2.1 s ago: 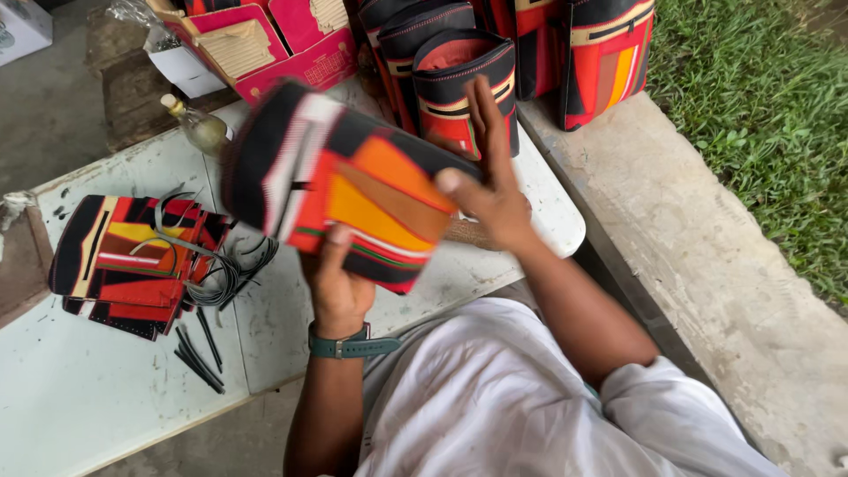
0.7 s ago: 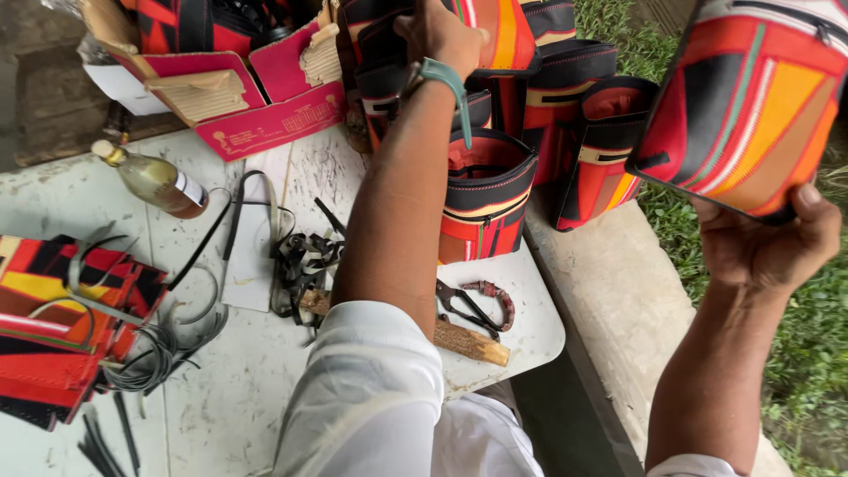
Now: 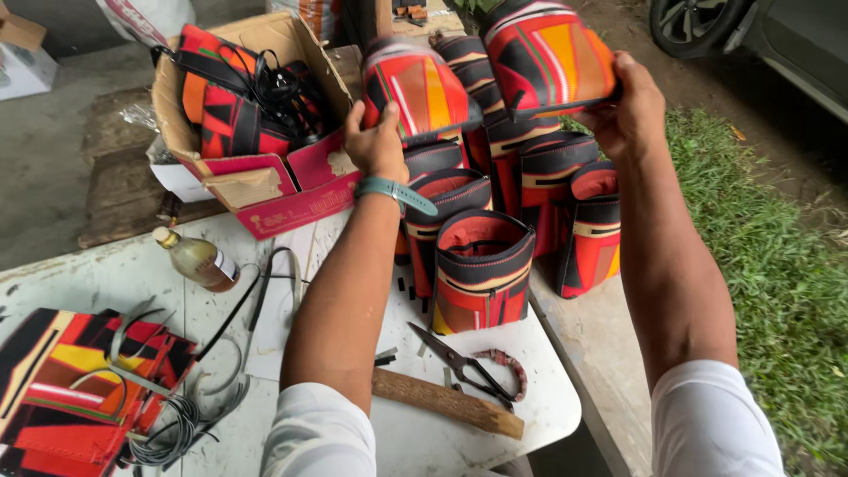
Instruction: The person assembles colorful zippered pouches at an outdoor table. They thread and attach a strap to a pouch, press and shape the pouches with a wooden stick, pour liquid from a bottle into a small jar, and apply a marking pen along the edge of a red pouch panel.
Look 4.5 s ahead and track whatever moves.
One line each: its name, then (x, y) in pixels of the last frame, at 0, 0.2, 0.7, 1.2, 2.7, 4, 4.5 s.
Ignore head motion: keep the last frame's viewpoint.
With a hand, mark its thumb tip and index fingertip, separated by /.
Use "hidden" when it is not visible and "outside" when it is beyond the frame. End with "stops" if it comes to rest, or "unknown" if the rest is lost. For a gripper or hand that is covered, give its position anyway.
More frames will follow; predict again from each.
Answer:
colorful patchwork pouch with white zipper band: (550, 60) (516, 67) (511, 216) (507, 84) hidden hidden hidden
colorful patchwork pouch with white and orange stripes: (415, 90) (417, 92) (432, 213) (426, 123) stops
wooden stick: (424, 396) (424, 396) (424, 396) (424, 396) (429, 377) (401, 381) (401, 381)
left hand: (393, 103)/(362, 101) (391, 102)/(360, 100) (415, 190)/(388, 176) (404, 115)/(387, 94) (449, 389)/(434, 326) (261, 439)/(218, 422) (312, 306)/(273, 285)
right hand: (627, 57)/(604, 54) (582, 55)/(567, 57) (563, 166)/(556, 167) unknown

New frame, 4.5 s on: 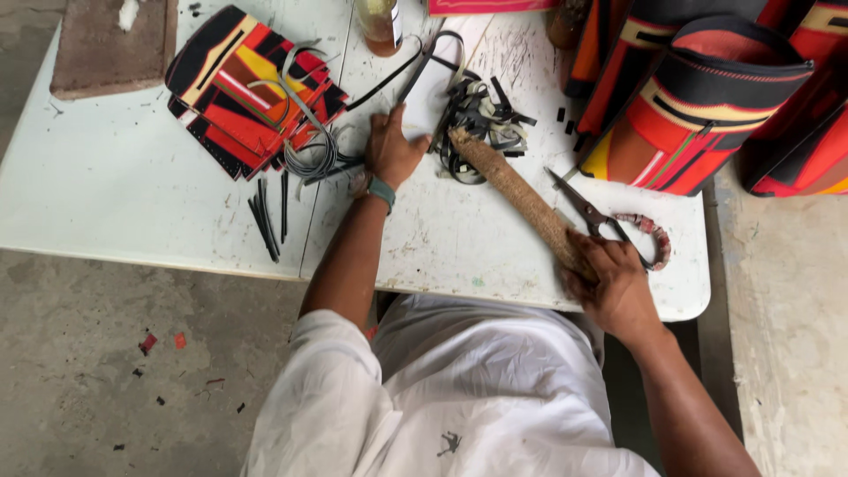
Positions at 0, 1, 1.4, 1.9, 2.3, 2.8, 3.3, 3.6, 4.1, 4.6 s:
wooden stick: (525, 201) (525, 201) (525, 201) (518, 223) (541, 236) (360, 178) stops
scissors with wrapped handles: (604, 223) (604, 223) (604, 223) (583, 229) (612, 245) (409, 191) (397, 184) stops
small amber glass jar: (566, 27) (566, 27) (566, 27) (566, 27) (566, 27) (566, 27) (566, 27) (553, 27) outside (586, 281)
dark lumpy jar lid: hidden (573, 13) (573, 13) (573, 13) (573, 13) (573, 13) (573, 13) (562, 15) outside (615, 262)
right hand: (567, 275)/(573, 231) (558, 298)/(572, 254) (556, 296)/(566, 255) (606, 279)/(610, 239) (618, 286)/(623, 231) (436, 228)/(429, 196) (562, 275)/(572, 236) (545, 272)/(545, 240) (535, 192)/(585, 162) (563, 250)/(585, 255)

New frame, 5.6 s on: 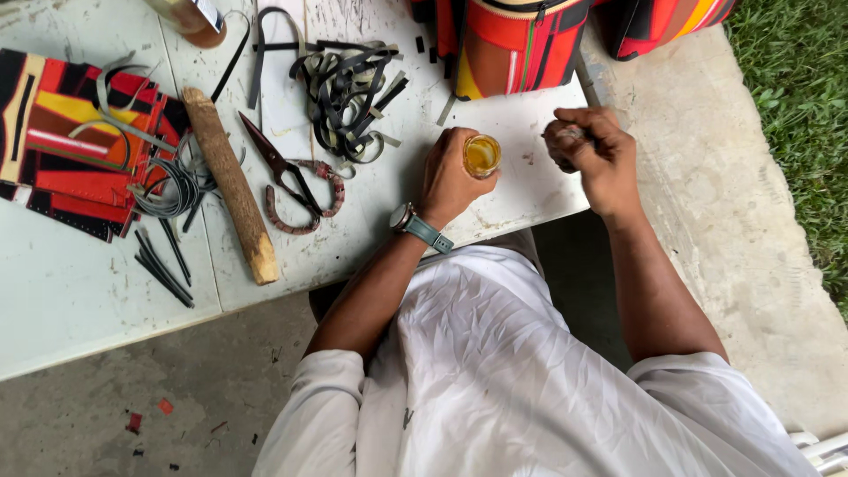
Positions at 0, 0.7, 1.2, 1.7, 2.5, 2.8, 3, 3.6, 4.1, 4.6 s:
glass bottle of amber liquid: (195, 17) (195, 17) (195, 17) (195, 17) outside (260, 30) (373, 67) (395, 89) (411, 41) (409, 38)
small cork stopper: hidden hidden hidden hidden outside (338, 12) (496, 105) (545, 114) (609, 119) (554, 142)
small amber glass jar: (481, 156) (484, 155) (482, 155) (479, 139) stops
dark lumpy jar lid: (566, 140) (541, 125) (514, 108) (590, 107) (553, 119) stops
left hand: (498, 170)/(478, 132) (499, 170)/(485, 133) (498, 173)/(483, 137) (475, 161)/(403, 81) outside (271, 58)/outside (385, 70)/(420, 34) (390, 131)/(414, 61) (447, 84)/(462, 50) (443, 86)/(454, 56)
right hand: (569, 138)/(561, 111) outside (519, 141)/(505, 106) (570, 113)/(614, 76) (482, 182)/(520, 98) (515, 143)/(534, 85) (513, 118)/(513, 113) (557, 121)/(569, 106) (617, 126)/(624, 112) (565, 148)/(574, 121)

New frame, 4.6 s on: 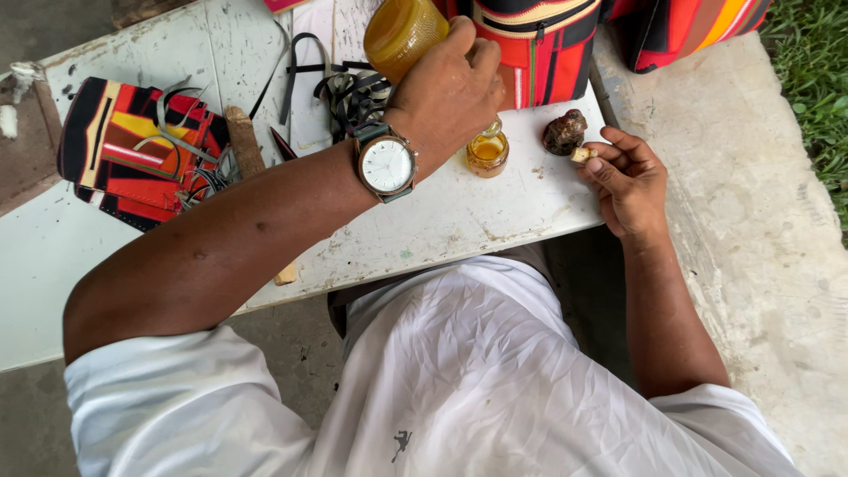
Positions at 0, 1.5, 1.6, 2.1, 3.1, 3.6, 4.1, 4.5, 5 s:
glass bottle of amber liquid: (424, 56) (421, 38) (421, 38) (419, 35) (415, 28) (412, 28) (411, 31) (417, 35) (413, 41)
small cork stopper: (580, 155) (585, 153) (585, 153) (585, 153) (586, 154) (588, 155) (593, 157) (595, 156) (595, 147)
left hand: (465, 100)/(476, 71) (454, 84)/(471, 59) (454, 84)/(471, 58) (455, 74)/(466, 50) (458, 59)/(469, 41) (453, 66)/(466, 41) (460, 73)/(472, 47) (464, 66)/(473, 45) (466, 75)/(471, 55)

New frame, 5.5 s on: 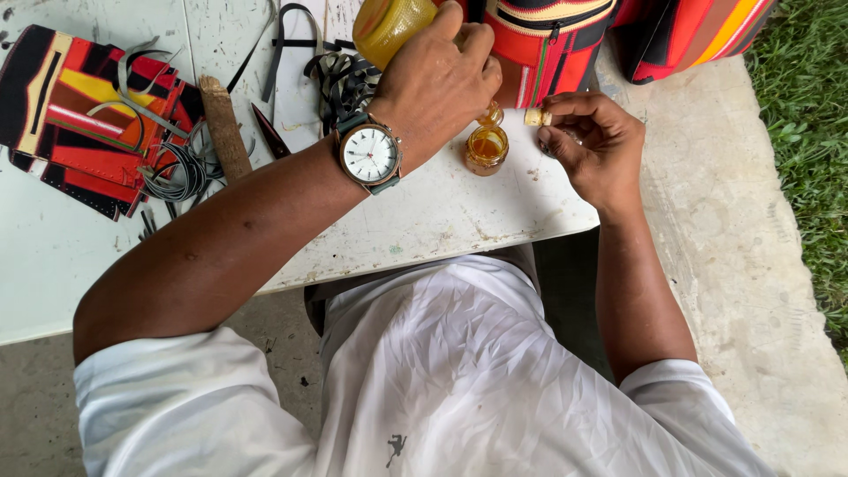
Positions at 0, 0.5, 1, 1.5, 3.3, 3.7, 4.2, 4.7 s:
glass bottle of amber liquid: (416, 46) (418, 49) (412, 68) (417, 78) (307, 52) outside outside (204, 19)
small cork stopper: (535, 118) (540, 111) (530, 106) (522, 105) hidden hidden outside hidden
left hand: (464, 84)/(482, 52) (467, 88)/(483, 53) (445, 75)/(467, 50) (431, 103)/(464, 54) (325, 14)/outside outside outside (214, 17)/outside
right hand: (542, 130)/(553, 111) (547, 125)/(558, 102) (536, 122)/(546, 103) (521, 120)/(530, 103) (552, 401)/(556, 392) (522, 214)/(507, 186) (519, 198)/(507, 166) (520, 276)/(522, 259)

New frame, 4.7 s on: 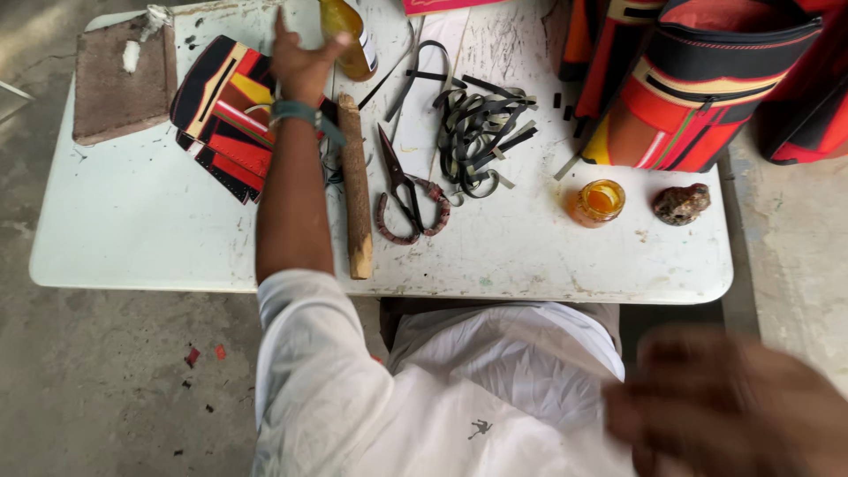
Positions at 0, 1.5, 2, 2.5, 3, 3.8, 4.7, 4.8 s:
flat patchwork pouch panel with yellow stripe: (236, 103) (190, 68) (408, 143) (484, 208) (489, 240) (482, 236) (482, 247) (483, 246)
left hand: (346, 40)/(278, 6) (147, 45)/(101, 32) (359, 199)/(344, 168) (433, 267)/(413, 284) (532, 223)/(542, 116) (490, 176)/(463, 161) (501, 197)/(478, 176) (504, 198)/(486, 177)
right hand: (619, 345)/(630, 330) (589, 265)/(582, 236) (572, 212)/(559, 157) (559, 207)/(548, 182) (558, 206)/(550, 176) (587, 206)/(598, 157) (578, 230)/(595, 194) (591, 229)/(601, 190)

